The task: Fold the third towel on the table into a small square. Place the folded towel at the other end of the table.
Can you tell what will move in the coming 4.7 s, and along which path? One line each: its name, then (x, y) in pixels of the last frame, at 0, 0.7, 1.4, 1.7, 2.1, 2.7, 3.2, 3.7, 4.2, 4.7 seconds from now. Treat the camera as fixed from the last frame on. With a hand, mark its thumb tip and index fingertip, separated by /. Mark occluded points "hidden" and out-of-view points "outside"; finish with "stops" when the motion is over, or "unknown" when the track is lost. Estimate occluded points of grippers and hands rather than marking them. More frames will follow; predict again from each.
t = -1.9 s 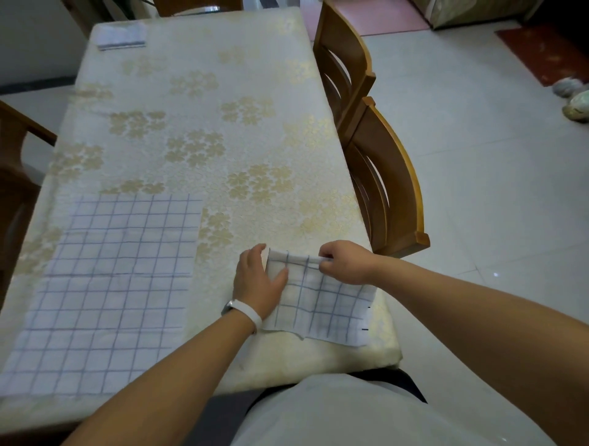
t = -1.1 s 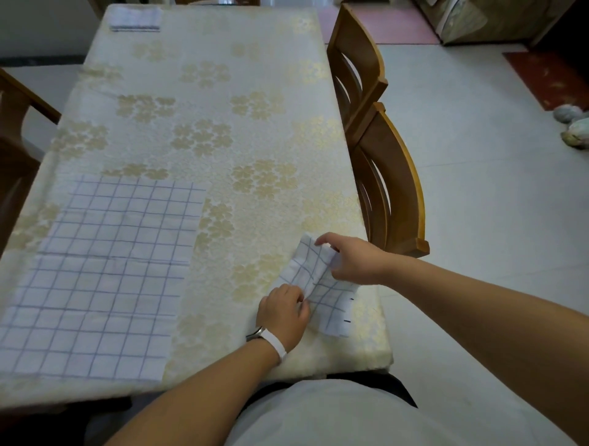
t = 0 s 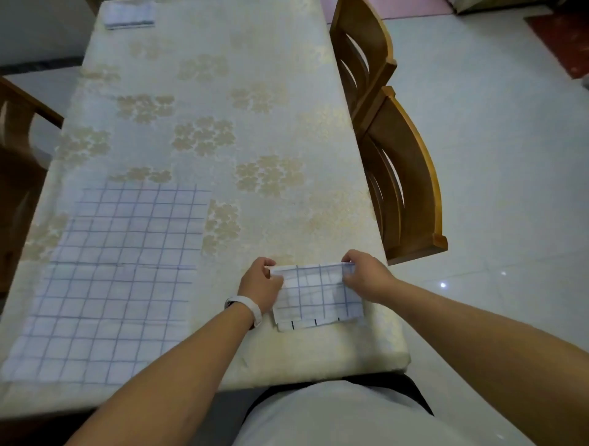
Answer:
white checked towel: (316, 295) (313, 289) (308, 276) (307, 276) (305, 276) (313, 276) (339, 281) (443, 308) outside outside
left hand: (278, 274)/(276, 265) (296, 327)/(296, 312) (267, 302)/(279, 301) (287, 299)/(275, 307) (284, 283)/(264, 265) (278, 269)/(274, 278) (304, 274)/(305, 271) (405, 294)/(407, 290) outside outside
right hand: (344, 275)/(343, 264) (346, 325)/(338, 301) (351, 319)/(345, 313) (329, 285)/(332, 285) (332, 276)/(335, 253) (344, 271)/(345, 274) (372, 281)/(369, 273) (487, 313)/(479, 298) outside outside

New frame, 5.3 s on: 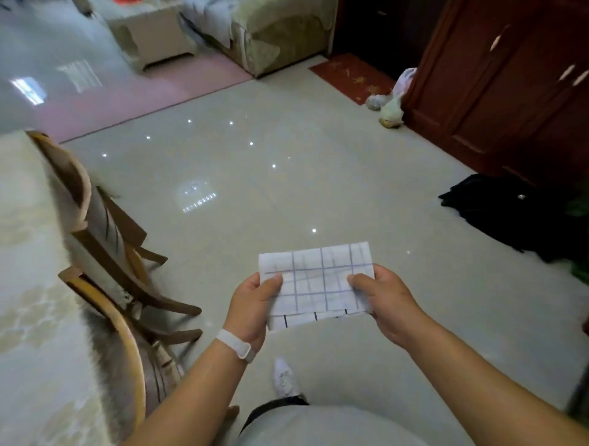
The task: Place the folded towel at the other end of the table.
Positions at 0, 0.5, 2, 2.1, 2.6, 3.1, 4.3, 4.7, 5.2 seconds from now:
white checked towel: (316, 284) (261, 210) (136, 61) (123, 54) (82, 43) (57, 19) outside outside outside
left hand: (280, 280)/(285, 277) (229, 211)/(235, 209) (111, 66)/(115, 65) (98, 58)/(101, 56) (58, 46)/(60, 45) (37, 19)/(37, 19) outside outside outside
right hand: (350, 279)/(342, 272) (289, 200)/(281, 197) (151, 50)/(145, 52) (140, 45)/(133, 46) (99, 37)/(92, 36) (70, 13)/(65, 12) outside outside outside

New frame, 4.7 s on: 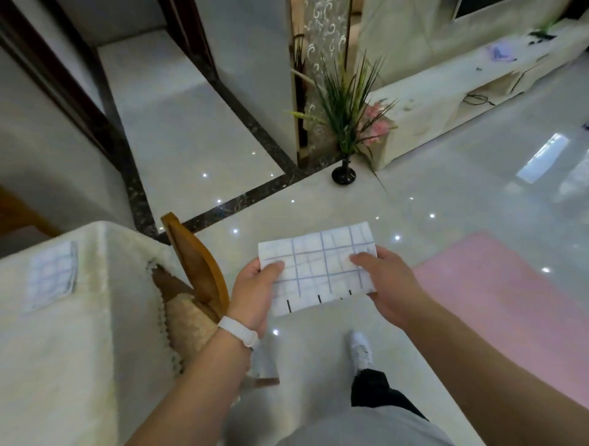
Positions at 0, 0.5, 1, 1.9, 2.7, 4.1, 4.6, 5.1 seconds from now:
white checked towel: (318, 268) (326, 189) (276, 162) (150, 134) (73, 161) (54, 274) stops
left hand: (282, 264)/(286, 256) (302, 189)/(299, 188) (253, 163)/(253, 162) (125, 140)/(126, 139) (53, 166)/(53, 167) (31, 300)/(39, 305) (29, 300)/(26, 316) (70, 264)/(47, 281)
right hand: (352, 258)/(344, 251) (353, 169)/(347, 165) (297, 142)/(293, 143) (161, 113)/(156, 115) (72, 139)/(68, 140) (48, 248)/(50, 252) (39, 254)/(53, 250) (53, 253)/(31, 271)

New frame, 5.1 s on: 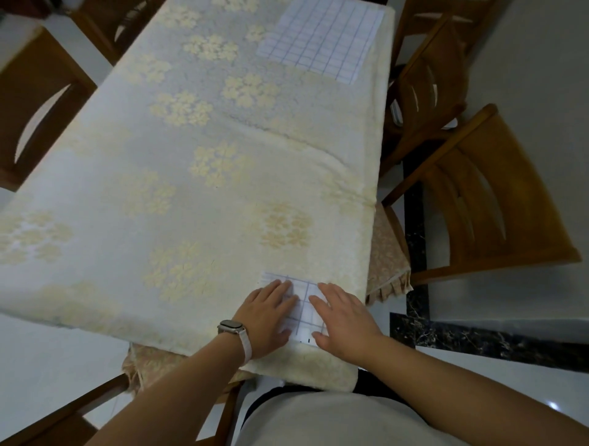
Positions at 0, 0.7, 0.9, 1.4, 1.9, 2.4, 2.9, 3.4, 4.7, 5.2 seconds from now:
left hand: (287, 339)/(291, 302) (290, 329)/(287, 295) (277, 347)/(268, 314) outside/(170, 440) outside outside outside outside outside outside
right hand: (312, 330)/(311, 293) (314, 338)/(309, 306) (308, 345)/(300, 314) (227, 425)/(221, 392) outside outside outside outside outside outside

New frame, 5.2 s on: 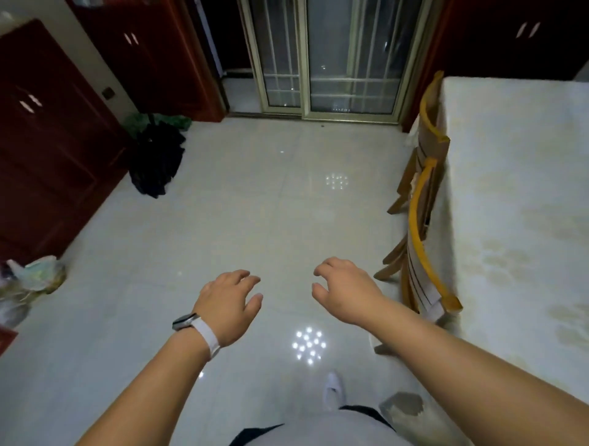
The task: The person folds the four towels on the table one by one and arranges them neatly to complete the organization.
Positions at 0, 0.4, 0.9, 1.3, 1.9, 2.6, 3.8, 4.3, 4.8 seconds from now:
left hand: (260, 294)/(256, 279) (298, 225)/(297, 215) (290, 145)/(294, 146) (297, 116)/(299, 119) (348, 64)/(346, 76) (378, 32)/(377, 43) (452, 2)/(451, 10) outside/(520, 1) (559, 6)/(567, 12)
right hand: (313, 282)/(315, 269) (344, 230)/(347, 224) (323, 150)/(329, 150) (327, 123)/(335, 124) (374, 72)/(376, 86) (398, 42)/(402, 48) (472, 11)/(473, 19) (522, 7)/(524, 16) (555, 16)/(553, 26)

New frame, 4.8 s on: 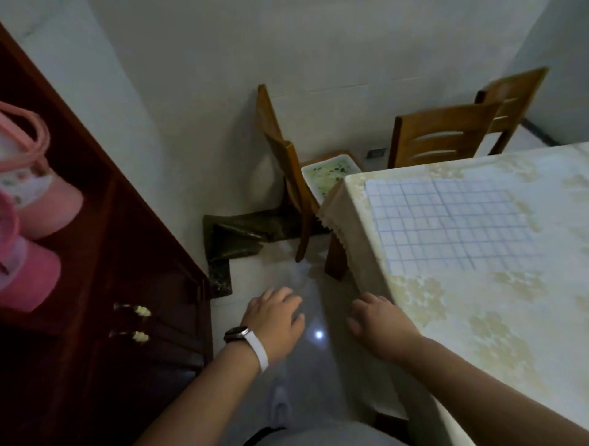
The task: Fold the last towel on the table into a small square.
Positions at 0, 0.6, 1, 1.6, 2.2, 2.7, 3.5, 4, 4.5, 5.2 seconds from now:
white checked towel: (449, 223) (449, 223) (449, 223) (449, 223) (449, 223) (449, 223) (444, 224) (444, 217) (450, 215) (462, 230)
left hand: (303, 311)/(302, 294) (338, 242)/(343, 234) (357, 207)/(365, 203) (373, 197)/(387, 193) (372, 190)/(391, 192) (363, 188)/(373, 187) (369, 197)/(384, 195) (402, 172)/(404, 183) (424, 157)/(422, 161) (487, 158)/(491, 164)
right hand: (347, 319)/(352, 316) (372, 272)/(377, 268) (397, 241)/(401, 241) (401, 230)/(407, 236) (384, 238)/(401, 240) (374, 252)/(389, 249) (409, 232)/(409, 235) (403, 242)/(409, 239) (445, 233)/(447, 235) (530, 235)/(527, 240)

